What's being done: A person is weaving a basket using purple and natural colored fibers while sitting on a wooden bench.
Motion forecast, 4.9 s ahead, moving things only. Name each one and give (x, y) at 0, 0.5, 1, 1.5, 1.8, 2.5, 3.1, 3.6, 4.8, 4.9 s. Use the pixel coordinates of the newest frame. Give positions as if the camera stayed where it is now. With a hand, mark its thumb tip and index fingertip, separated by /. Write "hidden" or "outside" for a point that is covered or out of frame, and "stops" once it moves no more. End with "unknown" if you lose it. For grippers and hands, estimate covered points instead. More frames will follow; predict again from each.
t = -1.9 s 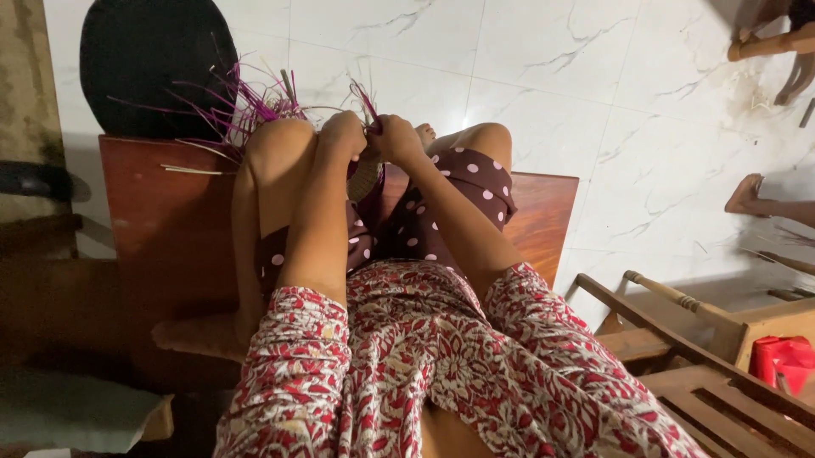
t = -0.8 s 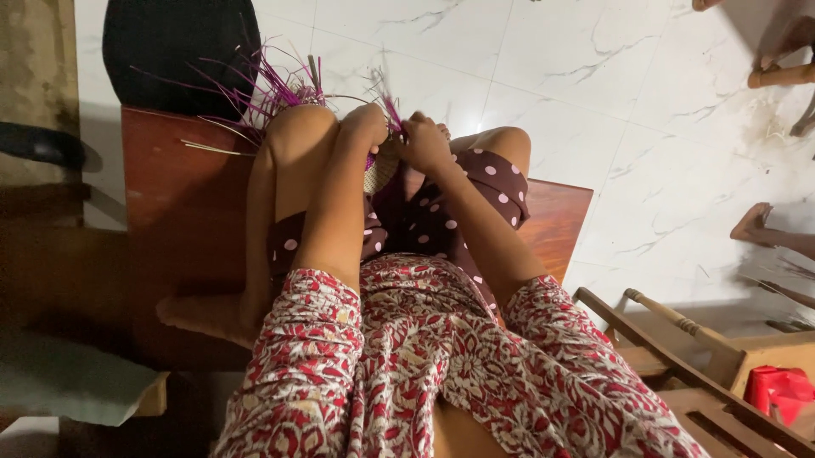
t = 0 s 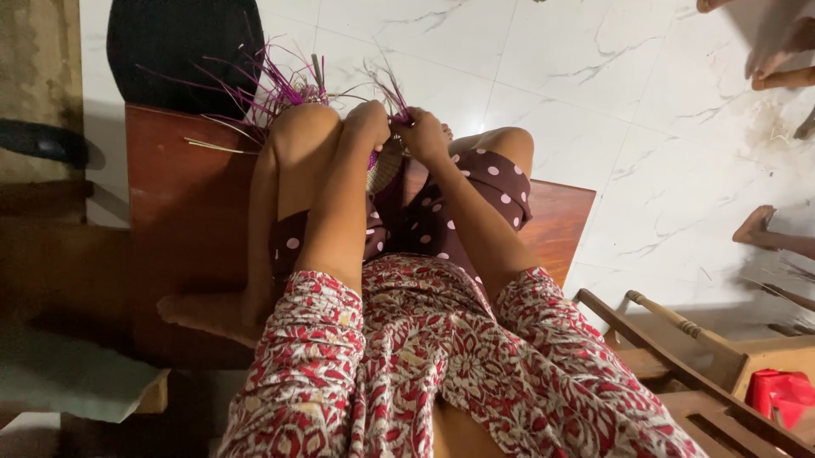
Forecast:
right hand: (386, 125)/(396, 126) (399, 143)/(405, 132) (389, 122)/(394, 127) (395, 123)/(402, 122) (389, 126)/(399, 127) (393, 152)/(401, 157) (396, 133)/(402, 139) (397, 126)/(401, 131) (394, 141)/(402, 144) (399, 132)/(403, 139)

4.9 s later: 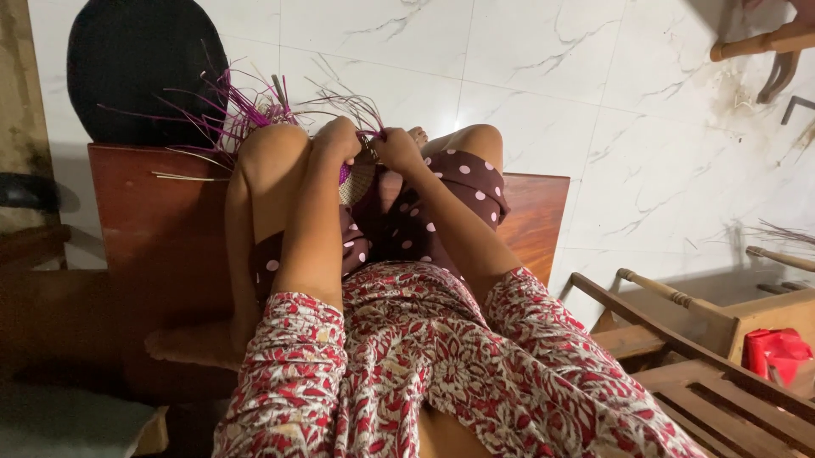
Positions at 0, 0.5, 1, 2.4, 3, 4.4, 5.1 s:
left hand: (353, 152)/(346, 148) (356, 145)/(358, 136) (356, 143)/(359, 144) (354, 148)/(353, 143) (358, 142)/(356, 144) (346, 101)/(355, 97) (332, 74)/(308, 36)
right hand: (370, 140)/(375, 147) (367, 138)/(373, 136) (363, 139)/(372, 136) (364, 134)/(371, 138) (369, 132)/(378, 129) (373, 210)/(390, 195) (395, 179)/(389, 186)

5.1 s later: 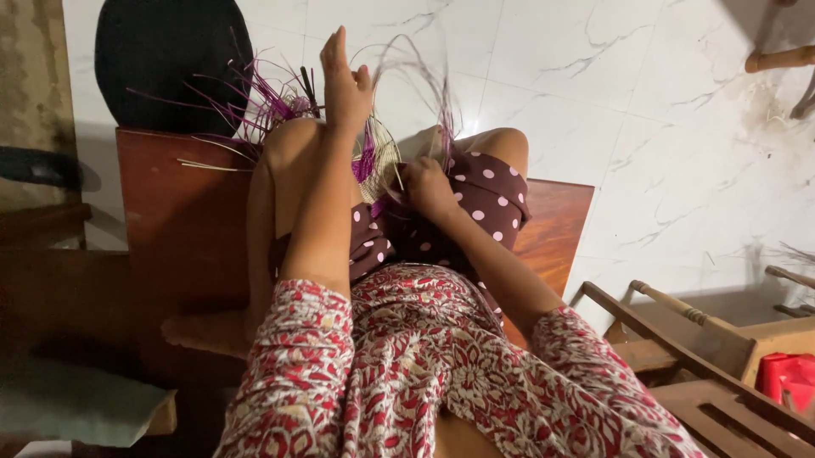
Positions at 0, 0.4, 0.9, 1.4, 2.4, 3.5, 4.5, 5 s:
left hand: (360, 65)/(338, 25) (374, 83)/(377, 77) (395, 137)/(402, 131) (401, 130)/(400, 125) (399, 111)/(399, 118) (402, 98)/(405, 96) (395, 118)/(395, 122) (384, 127)/(382, 126)
right hand: (416, 176)/(409, 182) (396, 123)/(382, 124) (404, 148)/(395, 142) (403, 126)/(401, 127) (396, 122)/(393, 124) (397, 135)/(396, 130) (397, 127)/(397, 130) (393, 125)/(392, 133)

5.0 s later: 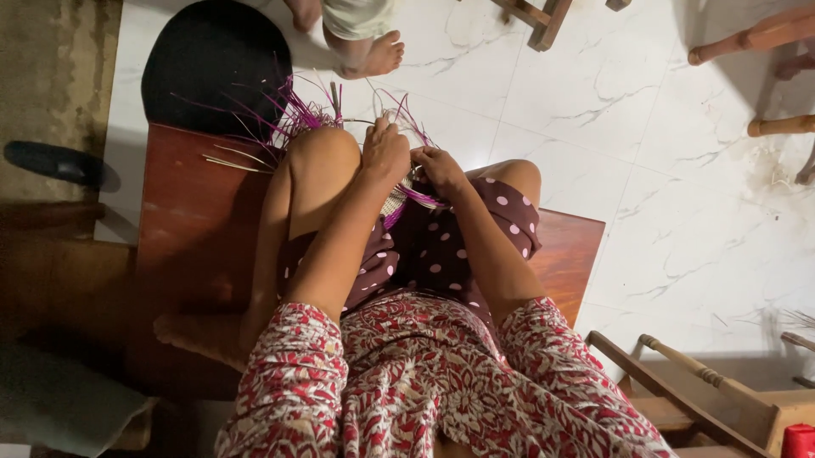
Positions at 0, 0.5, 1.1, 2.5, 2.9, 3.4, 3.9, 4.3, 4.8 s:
small purple and natural woven basket: (402, 195) (396, 191) (401, 194) (396, 193) (398, 193) (396, 191) (398, 195) (393, 189) (391, 183)
natural fiber strand: hidden hidden hidden hidden hidden hidden hidden (412, 133) (249, 163)
left hand: (402, 152)/(400, 152) (432, 136)/(430, 139) (412, 145)/(403, 149) (423, 147)/(422, 150) (415, 135)/(412, 144) (428, 130)/(429, 132) (399, 150)/(396, 149) (421, 121)/(420, 122) (383, 135)/(373, 140)
right hand: (410, 152)/(409, 160) (411, 153)/(412, 155) (410, 152)/(409, 161) (408, 154)/(412, 152) (410, 148)/(409, 156) (410, 151)/(411, 149) (410, 152)/(408, 161) (397, 160)/(400, 155) (394, 160)/(398, 155)

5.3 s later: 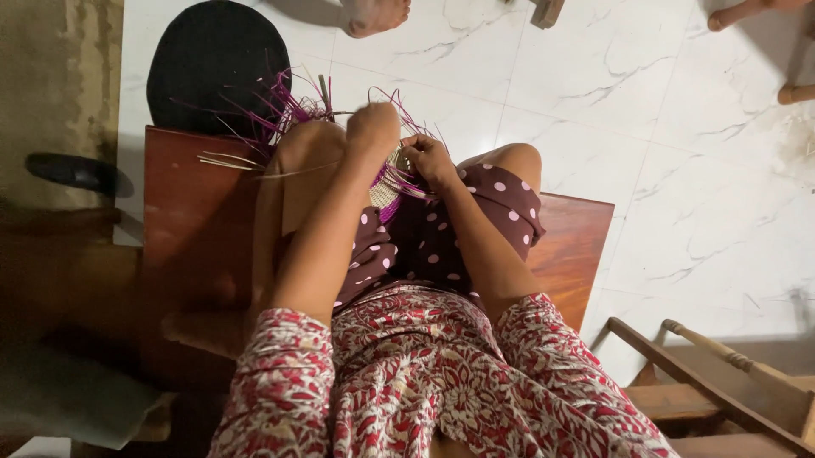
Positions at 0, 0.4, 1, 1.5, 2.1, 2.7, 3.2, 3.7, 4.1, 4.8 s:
natural fiber strand: (303, 170) (306, 123) (295, 131) (312, 115) (324, 127) (350, 137) (304, 148) (235, 131) (241, 160) hidden
left hand: (389, 128)/(387, 133) (382, 141)/(380, 143) (378, 138)/(375, 138) (379, 136)/(374, 138) (375, 139)/(373, 144) (362, 151)/(362, 149) (368, 139)/(361, 141) (305, 130)/(301, 124) (272, 176)/(272, 179) (263, 170)/(266, 172)

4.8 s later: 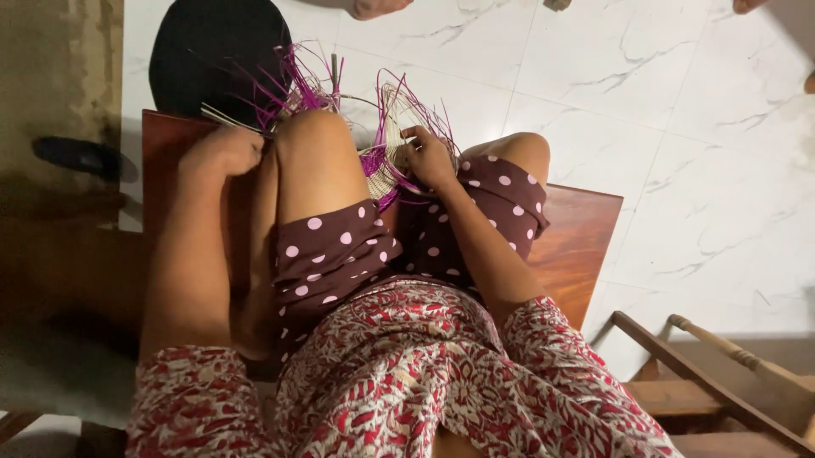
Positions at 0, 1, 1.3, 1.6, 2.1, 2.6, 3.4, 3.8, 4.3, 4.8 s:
small purple and natural woven basket: (390, 156) (395, 169) (392, 167) (392, 170) (392, 167) (389, 170) (394, 173) (395, 170) stops
left hand: (255, 155)/(260, 156) (380, 123)/(387, 124) (374, 87)/(380, 92) (360, 103)/(370, 109) (376, 126)/(377, 118) (394, 86)/(396, 76) (384, 63)/(387, 55) (389, 69)/(393, 60) (389, 124)/(388, 127) (375, 134)/(378, 127)
right hand: (406, 148)/(400, 137) (404, 146)/(403, 141) (406, 147)/(404, 144) (398, 144)/(399, 145) (395, 148)/(400, 140) (403, 139)/(404, 129) (461, 127)/(459, 123) (459, 127)/(456, 122) (383, 147)/(384, 150) (384, 164)/(393, 160)

